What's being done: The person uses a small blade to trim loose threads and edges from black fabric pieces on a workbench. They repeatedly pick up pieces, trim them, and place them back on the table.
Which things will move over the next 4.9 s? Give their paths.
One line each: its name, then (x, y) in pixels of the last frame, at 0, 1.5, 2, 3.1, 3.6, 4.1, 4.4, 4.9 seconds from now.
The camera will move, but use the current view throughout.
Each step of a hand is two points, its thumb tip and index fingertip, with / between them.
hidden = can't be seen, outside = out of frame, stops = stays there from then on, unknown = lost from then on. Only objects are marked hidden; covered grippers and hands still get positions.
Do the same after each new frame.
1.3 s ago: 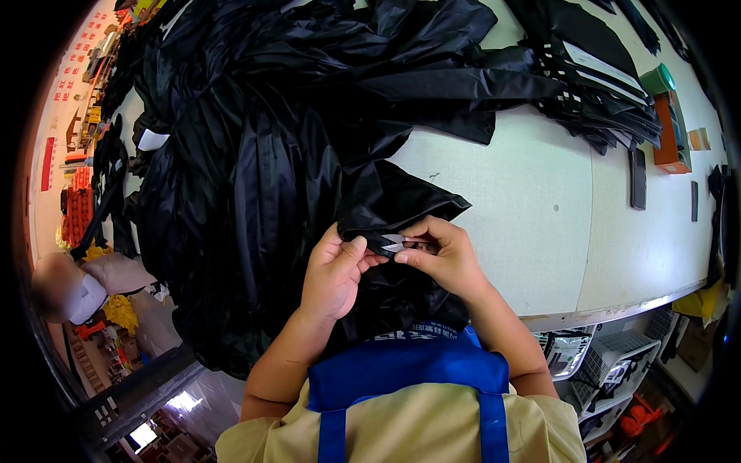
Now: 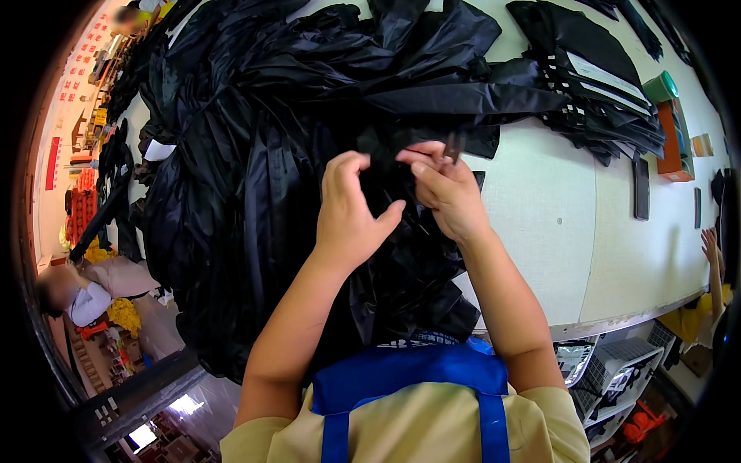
metal thread snips: (452, 148) (399, 213) (389, 256) (409, 218) (387, 226) (411, 206) (407, 227) (409, 245)
black fabric piece: (399, 156) (359, 163) (366, 176) (360, 186) (357, 184) (359, 185) (360, 186) (364, 195)
left hand: (389, 198)/(371, 153) (291, 164)/(309, 154) (352, 205)/(359, 203) (337, 219)/(349, 206) (341, 220)/(355, 211) (339, 222)/(351, 206) (329, 224)/(344, 210) (348, 242)/(356, 230)
right hand: (417, 168)/(411, 151) (402, 209)/(404, 188) (397, 251)/(389, 231) (405, 233)/(406, 208) (392, 239)/(389, 211) (406, 220)/(405, 200) (404, 239)/(405, 215) (448, 195)/(449, 182)

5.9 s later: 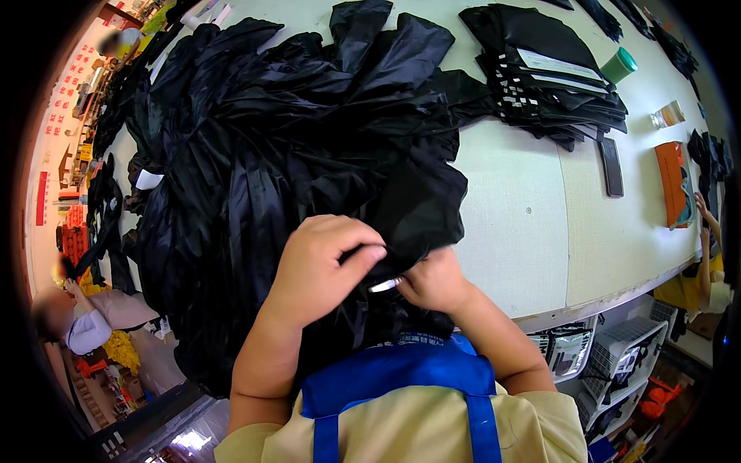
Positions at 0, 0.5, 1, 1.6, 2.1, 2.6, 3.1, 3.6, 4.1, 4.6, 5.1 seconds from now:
metal thread snips: (387, 284) (422, 206) (518, 175) (530, 157) (400, 278) (384, 296) (514, 112) (481, 159) (432, 223) (416, 240) (356, 231)
black fabric piece: (417, 208) (373, 223) (381, 257) (392, 248) (375, 247) (392, 237) (457, 208) stops
black fabric piece: hidden hidden hidden hidden hidden hidden hidden (375, 138) (325, 188) (316, 195) (306, 195)
left hand: (372, 254)/(372, 246) (314, 253)/(313, 249) (312, 284)/(294, 266) (321, 300)/(334, 309) (336, 295)/(358, 305) (347, 291)/(370, 298) (428, 204)/(423, 172) (385, 222)/(378, 194) (304, 214)/(310, 201) (297, 231)/(303, 210) (289, 233)/(302, 215)
right hand: (397, 272)/(386, 252) (422, 201)/(423, 184) (484, 189)/(477, 190) (495, 170)/(494, 174) (420, 288)/(412, 262) (403, 302)/(395, 279) (493, 114)/(479, 110) (425, 173)/(414, 164) (407, 225)/(389, 209) (400, 241)/(406, 223) (360, 248)/(358, 217)

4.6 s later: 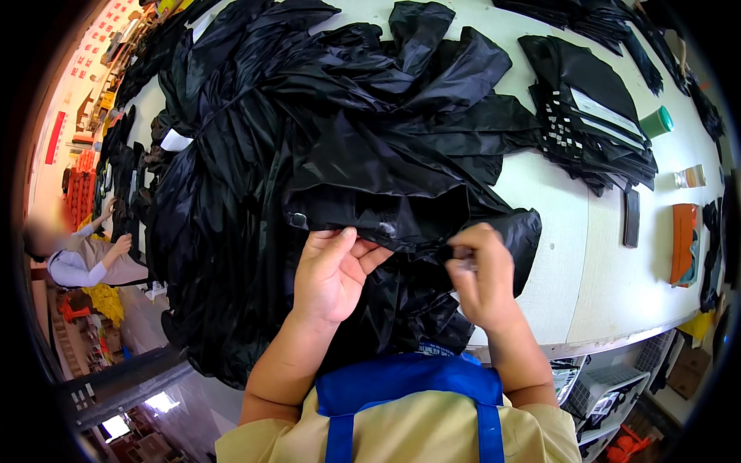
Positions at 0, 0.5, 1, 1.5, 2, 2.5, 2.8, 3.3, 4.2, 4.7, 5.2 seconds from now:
metal thread snips: (468, 262) (409, 241) (398, 243) (396, 245) (526, 179) (529, 121) (416, 249) (393, 333) (515, 255) (465, 322) (521, 324)
black fabric piece: (376, 197) (364, 194) (361, 194) (371, 194) (371, 208) (358, 254) hidden hidden hidden hidden hidden
black fabric piece: (504, 124) (504, 124) (504, 124) (504, 124) (504, 124) (503, 113) (463, 199) (445, 243) (404, 246) (382, 245) (398, 270)
left hand: (348, 230)/(359, 209) (338, 230)/(356, 215) (350, 238)/(368, 217) (354, 238)/(373, 225) (352, 252)/(362, 244) (335, 292)/(335, 289) (410, 255)/(411, 194) (393, 227)/(421, 205) (388, 356)/(405, 326) (385, 293)/(401, 275) (374, 317)/(385, 279)
right hand: (453, 260)/(461, 243) (409, 259)/(414, 228) (402, 260)/(407, 223) (399, 259)/(404, 224) (498, 173)/(496, 156) (515, 120)/(510, 111) (427, 236)/(412, 205) (408, 318)/(392, 307) (486, 263)/(485, 257) (455, 301)/(456, 295) (493, 329)/(514, 299)

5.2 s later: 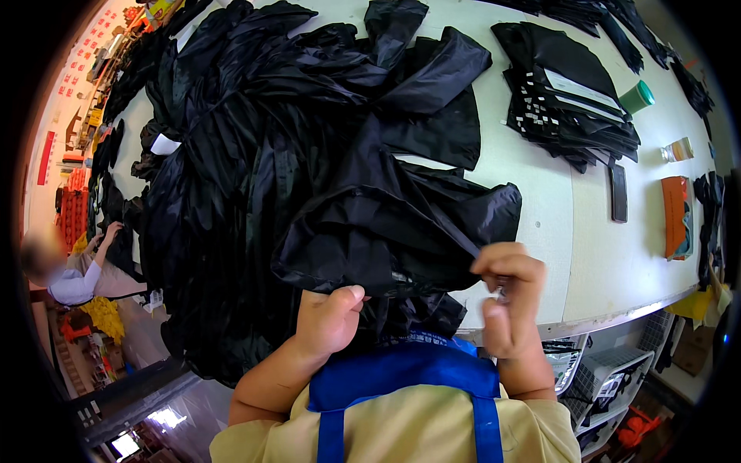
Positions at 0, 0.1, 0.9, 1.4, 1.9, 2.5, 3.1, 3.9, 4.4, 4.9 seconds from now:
metal thread snips: (501, 291) (448, 269) (420, 284) (469, 281) (473, 283) (425, 291) (542, 198) (535, 215) (529, 228) (433, 278)
black fabric piece: (370, 241) (365, 243) (366, 248) (366, 247) (370, 254) (369, 255) (392, 272) (436, 255) hidden hidden
black fabric piece: (446, 68) (446, 68) (446, 68) (446, 68) (446, 68) (446, 68) (446, 68) (409, 67) (428, 214) (400, 236)
left hand: (356, 295)/(363, 256) (355, 295)/(362, 256) (359, 301)/(368, 264) (363, 293)/(372, 268) (374, 296)/(383, 273) (372, 297)/(380, 272) (379, 314)/(388, 299) (325, 223)/(307, 135) (381, 234)/(377, 181) (380, 291)/(370, 251)
right hand: (474, 298)/(491, 265) (446, 293)/(462, 258) (428, 300)/(432, 274) (432, 296)/(446, 263) (433, 295)/(437, 296) (433, 305)/(445, 279) (505, 197)/(491, 189) (395, 162)/(385, 143) (492, 227)/(493, 184) (414, 287)/(421, 259)

